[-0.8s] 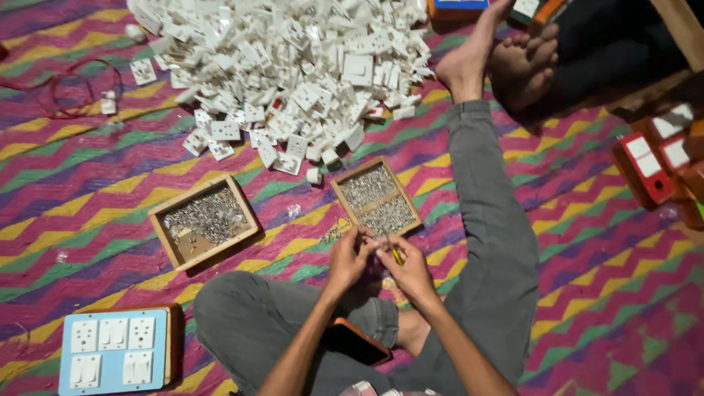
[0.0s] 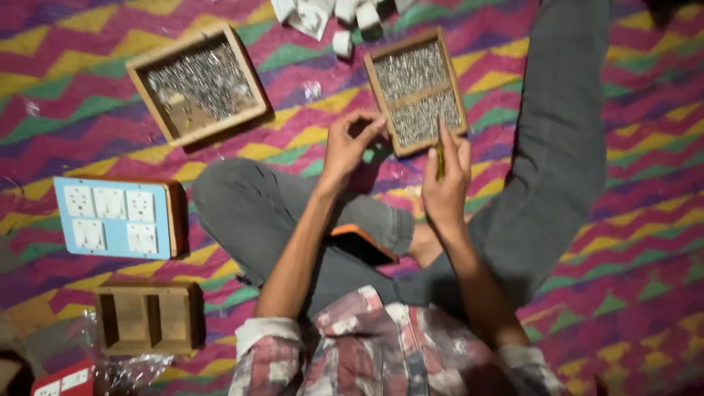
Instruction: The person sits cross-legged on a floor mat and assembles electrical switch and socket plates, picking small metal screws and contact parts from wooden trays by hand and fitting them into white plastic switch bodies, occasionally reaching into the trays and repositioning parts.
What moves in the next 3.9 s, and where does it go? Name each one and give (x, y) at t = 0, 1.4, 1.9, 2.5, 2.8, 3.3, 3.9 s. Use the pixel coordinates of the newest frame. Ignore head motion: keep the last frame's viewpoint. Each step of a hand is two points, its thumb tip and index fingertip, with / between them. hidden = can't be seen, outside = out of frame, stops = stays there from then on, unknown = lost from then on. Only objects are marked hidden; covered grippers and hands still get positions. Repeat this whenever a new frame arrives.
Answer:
small yellow-handled screwdriver: (440, 157) (420, 139) (412, 130) (405, 122) (413, 125) (438, 136) hidden
left hand: (382, 123)/(385, 123) (390, 124)/(392, 120) (395, 97)/(394, 90) (390, 116)/(382, 112) (390, 114)/(384, 112) (344, 101)/(343, 104) (387, 118)/(387, 114)
right hand: (429, 150)/(439, 125) (399, 134)/(404, 125) (411, 99)/(411, 97) (395, 119)/(398, 109) (398, 114)/(395, 111) (436, 130)/(438, 117) (403, 129)/(402, 107)

